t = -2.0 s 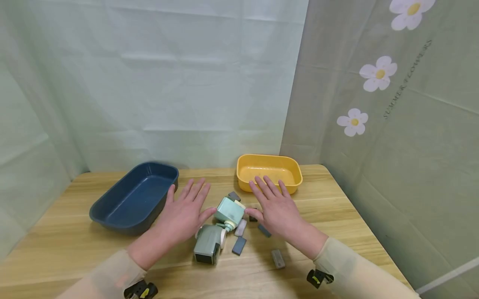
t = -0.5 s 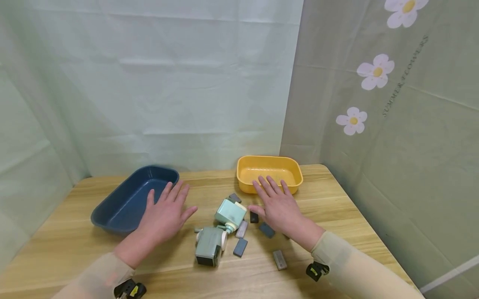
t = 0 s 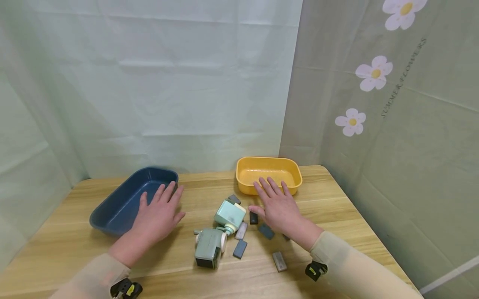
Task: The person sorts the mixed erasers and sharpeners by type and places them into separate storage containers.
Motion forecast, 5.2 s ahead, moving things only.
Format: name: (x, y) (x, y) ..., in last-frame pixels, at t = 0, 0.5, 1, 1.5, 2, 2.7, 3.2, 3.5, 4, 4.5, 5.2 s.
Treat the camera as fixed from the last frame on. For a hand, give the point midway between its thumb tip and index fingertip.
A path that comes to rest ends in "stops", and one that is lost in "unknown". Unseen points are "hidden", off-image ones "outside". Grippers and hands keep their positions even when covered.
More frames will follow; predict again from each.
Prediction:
dark blue plastic bin: (135, 200) (135, 200) (134, 200) (134, 199) (141, 198) (156, 193) (164, 189) (168, 186) (175, 184) (183, 182) (193, 180)
left hand: (174, 200) (165, 199) (159, 201) (156, 200) (160, 201) (167, 201) (170, 198) (171, 197) (175, 197) (179, 196) (187, 193)

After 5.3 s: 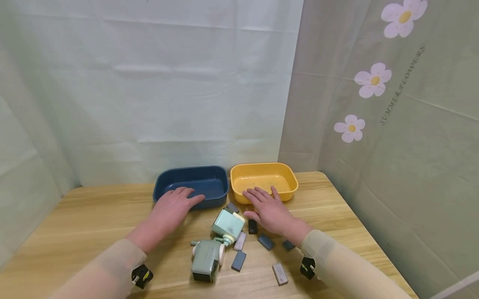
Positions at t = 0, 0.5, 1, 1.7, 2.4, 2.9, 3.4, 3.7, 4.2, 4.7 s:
left hand: (185, 200) (188, 199) (190, 199) (192, 199) (192, 204) (192, 208) (191, 212) (192, 216) (195, 229) (203, 250)

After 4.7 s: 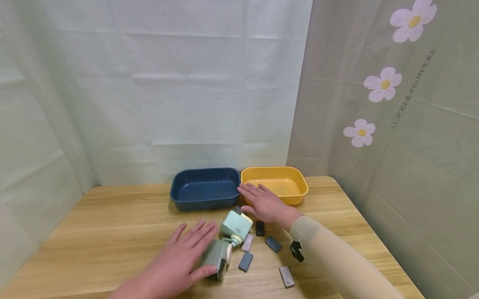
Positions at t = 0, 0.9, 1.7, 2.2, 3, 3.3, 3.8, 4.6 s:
gray-green pencil sharpener: (216, 259) (216, 259) (215, 260) (215, 260) (210, 255) (205, 247) (200, 233) (198, 205)
left hand: (211, 247) (213, 256) (212, 258) (213, 258) (206, 253) (202, 246) (198, 235) (194, 206)

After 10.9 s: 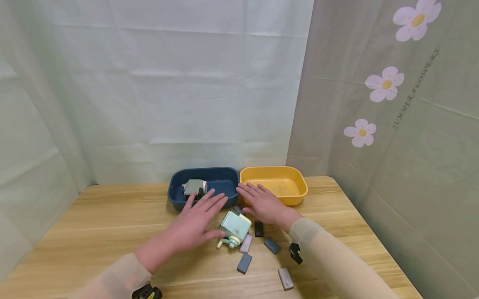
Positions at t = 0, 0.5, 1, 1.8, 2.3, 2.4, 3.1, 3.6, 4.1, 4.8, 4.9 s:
mint green pencil sharpener: (235, 227) (235, 227) (235, 227) (236, 228) (236, 229) (236, 229) (236, 228) (232, 218) (227, 205) (222, 188) (221, 186)
left hand: (218, 216) (225, 224) (228, 226) (227, 224) (226, 225) (226, 226) (226, 225) (221, 215) (216, 203) (211, 186) (211, 184)

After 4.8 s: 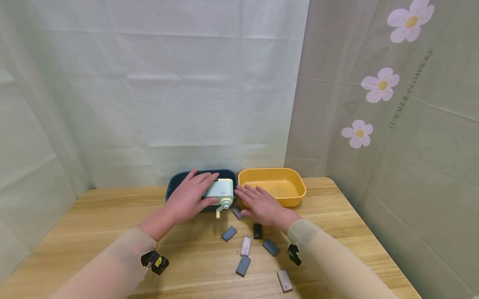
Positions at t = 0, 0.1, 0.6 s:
mint green pencil sharpener: (220, 190) (220, 188) (215, 172)
left hand: (209, 189) (209, 186) (205, 170)

